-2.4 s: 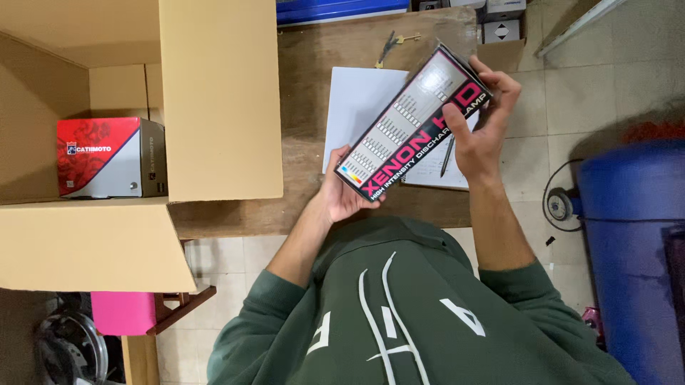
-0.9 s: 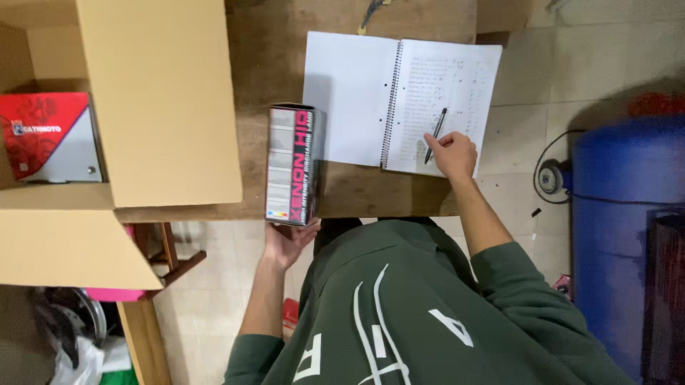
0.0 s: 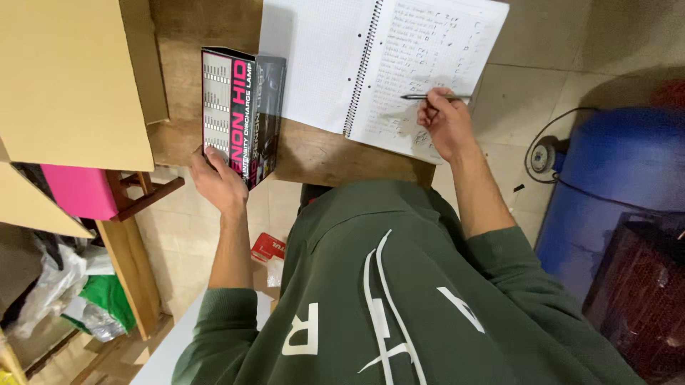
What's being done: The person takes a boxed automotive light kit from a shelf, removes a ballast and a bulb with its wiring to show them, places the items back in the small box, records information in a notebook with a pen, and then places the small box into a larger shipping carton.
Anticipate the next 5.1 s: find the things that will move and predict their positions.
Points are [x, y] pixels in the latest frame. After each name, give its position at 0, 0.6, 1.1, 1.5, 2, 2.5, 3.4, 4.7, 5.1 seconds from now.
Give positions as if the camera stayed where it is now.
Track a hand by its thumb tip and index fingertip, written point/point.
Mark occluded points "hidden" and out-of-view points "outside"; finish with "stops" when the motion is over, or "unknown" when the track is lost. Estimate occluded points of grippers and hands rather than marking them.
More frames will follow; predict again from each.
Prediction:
black pen: [435, 97] [423, 97] [427, 89] [422, 95] [423, 94] [421, 95] [435, 109] [438, 155] [436, 155]
right hand: [429, 96]/[432, 95] [423, 96]/[409, 89] [428, 85]/[414, 85] [418, 94]/[412, 104] [417, 89]/[415, 110] [415, 92]/[416, 111] [417, 107]/[425, 111] [411, 150]/[414, 145] [410, 149]/[413, 144]

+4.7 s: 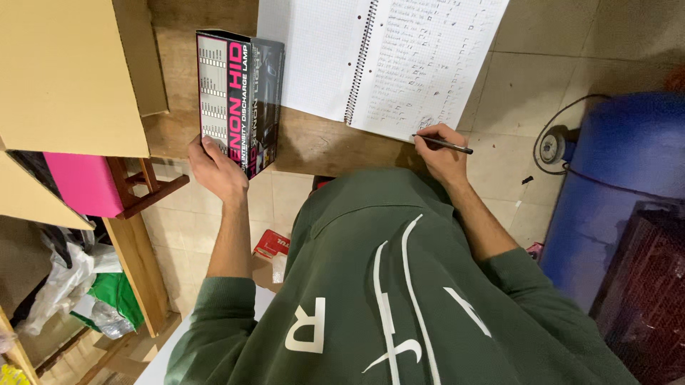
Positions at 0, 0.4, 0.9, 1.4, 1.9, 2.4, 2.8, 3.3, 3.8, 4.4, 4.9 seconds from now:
black and pink Xenon HID light kit box: [239, 102] [239, 101] [238, 103] [238, 103] [237, 101] [240, 105] [237, 108] [254, 206] [132, 312] outside outside
black pen: [443, 143] [442, 143] [441, 143] [439, 143] [439, 140] [434, 103] [392, 82] [392, 82] [392, 82] [392, 82] hidden
left hand: [203, 140]/[205, 136] [203, 140]/[202, 135] [203, 140]/[204, 136] [203, 140]/[204, 136] [203, 140]/[204, 135] [195, 148]/[189, 139] [268, 173]/[190, 163] [252, 254]/[209, 252] [184, 335]/[157, 383] outside outside
right hand: [415, 138]/[418, 132] [415, 136]/[418, 132] [413, 136]/[416, 132] [413, 136]/[416, 133] [414, 134]/[417, 131] [409, 120]/[416, 136] [420, 113]/[421, 128] [324, 163]/[318, 179] [141, 346]/[130, 298] outside outside

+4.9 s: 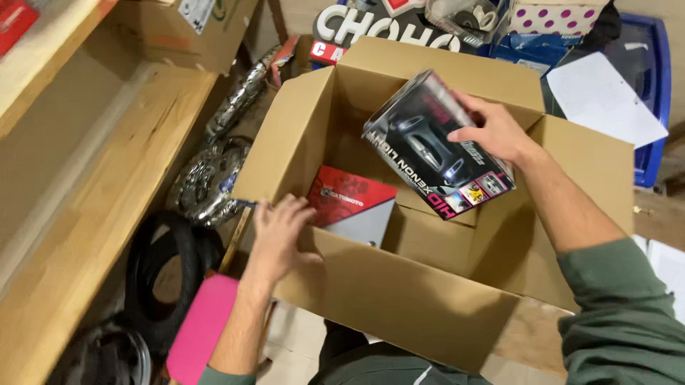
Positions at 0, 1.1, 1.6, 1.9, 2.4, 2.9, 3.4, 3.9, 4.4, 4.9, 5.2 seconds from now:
black and pink Xenon HID light kit box: [439, 148] [369, 158] [367, 157] [366, 152] [370, 147] [370, 146] [370, 146] [370, 146] [369, 145] [369, 152] [368, 156]
left hand: [317, 261]/[313, 210] [317, 221]/[313, 225] [325, 228]/[313, 227] [326, 235]/[313, 229] [325, 240]/[314, 230] [324, 237]/[313, 230] [323, 236]/[313, 229] [325, 239]/[313, 229] stops
right hand: [447, 144]/[450, 96] [365, 141]/[371, 134] [384, 169]/[394, 163] [372, 173]/[415, 147] [365, 169]/[404, 141] [348, 171]/[363, 150] [326, 192]/[335, 170] [375, 199]/[395, 188] [391, 154]/[423, 148] [386, 155]/[412, 148] [388, 162]/[407, 154]

